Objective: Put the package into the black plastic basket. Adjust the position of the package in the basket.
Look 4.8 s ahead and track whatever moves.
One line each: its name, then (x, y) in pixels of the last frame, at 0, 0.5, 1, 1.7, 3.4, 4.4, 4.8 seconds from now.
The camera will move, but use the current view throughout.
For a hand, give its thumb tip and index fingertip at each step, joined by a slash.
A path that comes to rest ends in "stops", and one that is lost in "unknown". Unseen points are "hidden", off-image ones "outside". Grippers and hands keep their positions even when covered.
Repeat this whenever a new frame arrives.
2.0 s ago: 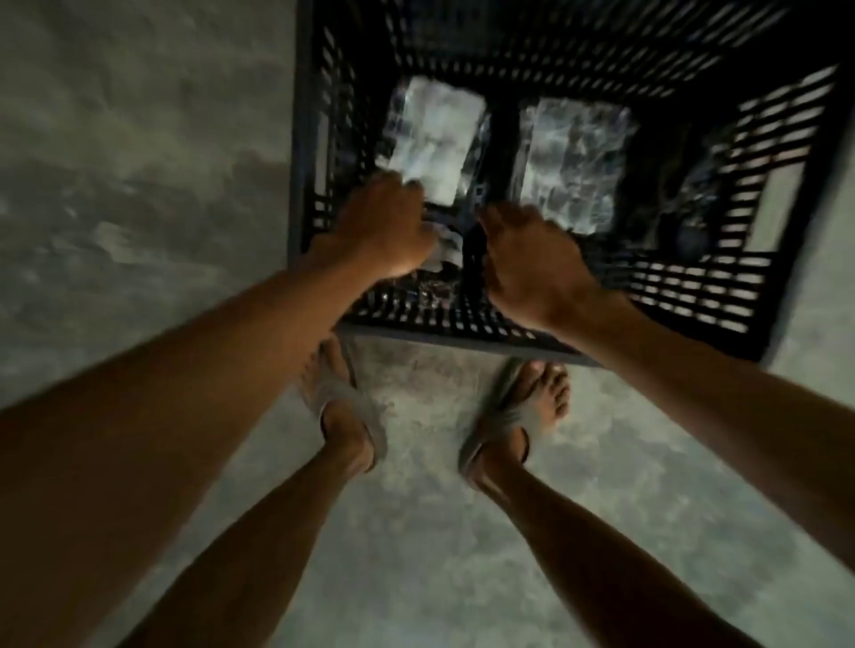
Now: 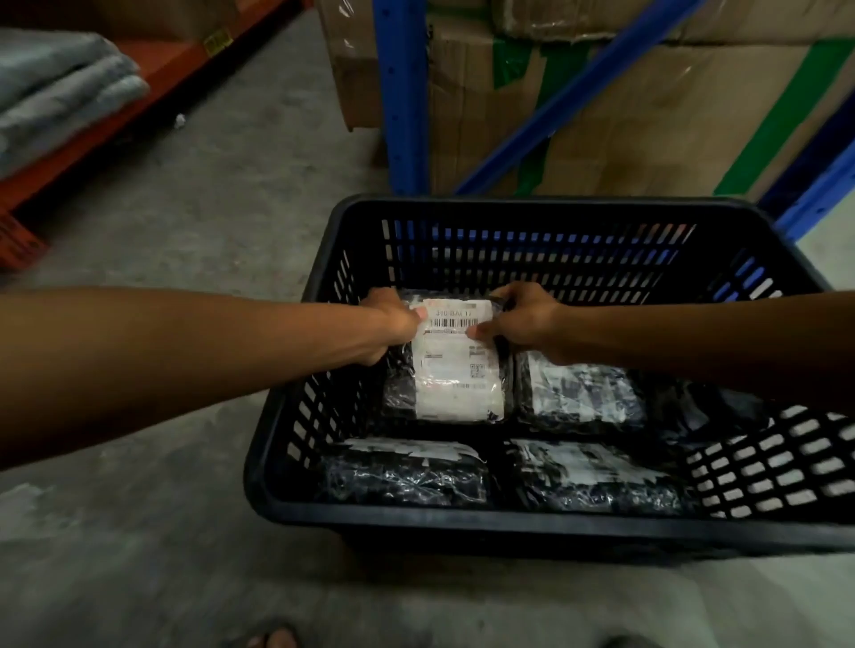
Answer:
black wrapped package with barcode label: (448, 359) (431, 381) (429, 376) (429, 376) hidden hidden hidden
black wrapped package with plain white label: (405, 474) (405, 474) (405, 474) (427, 470) (428, 348) (460, 319) (460, 319)
black package with printed shipping label: (581, 391) (581, 391) (581, 391) (581, 391) (581, 391) (556, 360) (587, 328)
right hand: (466, 337)/(483, 306) (451, 357)/(471, 338) (453, 345)/(454, 341) (451, 483)/(428, 448) (448, 322)/(474, 301) (613, 399)/(587, 332) (635, 351)/(605, 312)

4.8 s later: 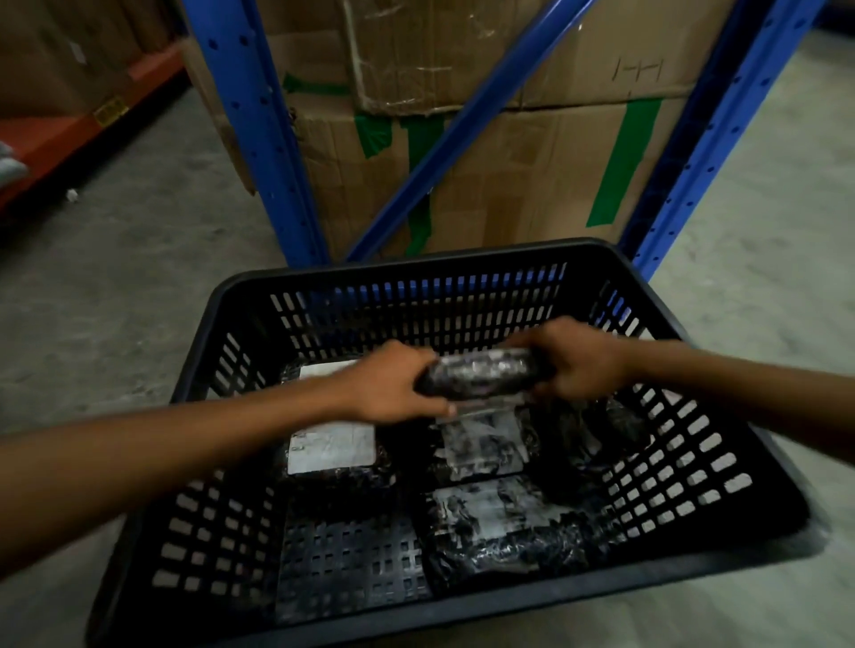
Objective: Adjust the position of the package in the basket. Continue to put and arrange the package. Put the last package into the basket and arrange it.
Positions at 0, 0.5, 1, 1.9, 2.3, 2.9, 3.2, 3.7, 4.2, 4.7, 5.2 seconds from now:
black package with printed shipping label: (484, 373) (378, 445) (334, 393) stops
black package with QR code label: (484, 441) (484, 441) (484, 441) (479, 400) (496, 387) (486, 414) (470, 424) (470, 426) (470, 426) hidden hidden
black package with large white label: (502, 530) (502, 530) (502, 530) (502, 530) (502, 530) (502, 530) (502, 530) (507, 529) (497, 521) (514, 438) (487, 409)
left hand: (456, 406)/(442, 387) (366, 429)/(348, 424) (325, 401)/(301, 376) (436, 458)/(451, 391) (494, 348)/(474, 359) (465, 383)/(452, 394) (448, 412)/(423, 383) (491, 526)/(471, 474) (469, 545)/(462, 531) (438, 353)/(453, 427) (468, 388)/(442, 395)
right hand: (524, 392)/(495, 356) (395, 430)/(404, 419) (342, 395)/(367, 363) (507, 419)/(486, 387) (561, 364)/(517, 345) (482, 386)/(497, 376) (469, 411)/(486, 386) (524, 520)/(494, 456) (552, 538)/(522, 525) (532, 393)/(524, 416) (490, 369)/(525, 356)

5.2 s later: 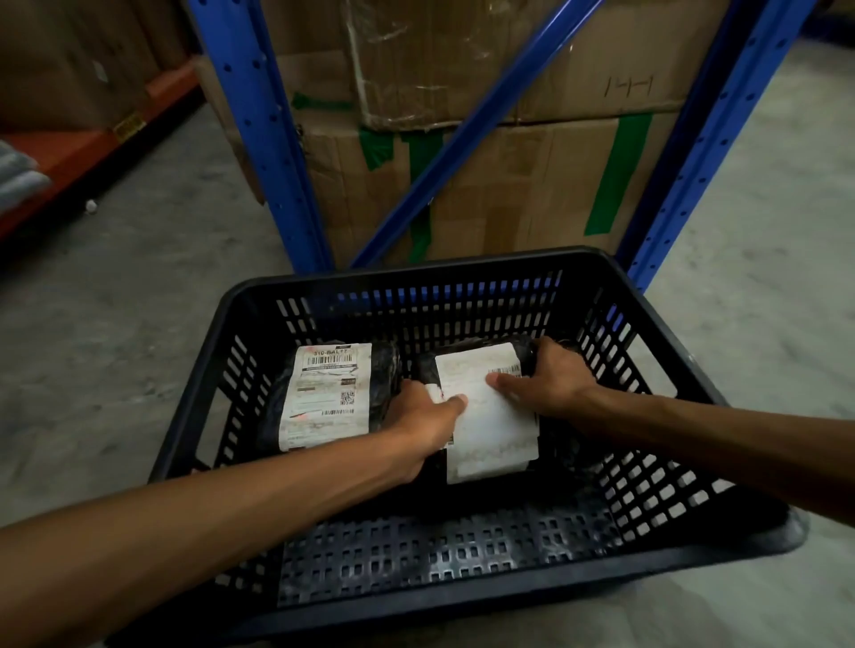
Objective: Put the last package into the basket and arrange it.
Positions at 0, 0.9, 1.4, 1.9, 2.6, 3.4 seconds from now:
black package with large white label: (481, 410) (467, 398) (472, 423) (472, 423) (472, 423) hidden
shiny black plastic-wrapped package: (584, 396) (584, 396) (579, 409) (583, 424) (480, 368) (469, 386)
left hand: (464, 390)/(440, 397) (451, 418)/(436, 369) (575, 495)/(569, 497) (600, 452)/(577, 458) (440, 334)/(429, 338) (442, 366)/(421, 310)
right hand: (486, 372)/(521, 360) (478, 388)/(489, 348) (616, 432)/(553, 395) (607, 428)/(571, 416) (506, 306)/(507, 331) (481, 311)/(491, 288)

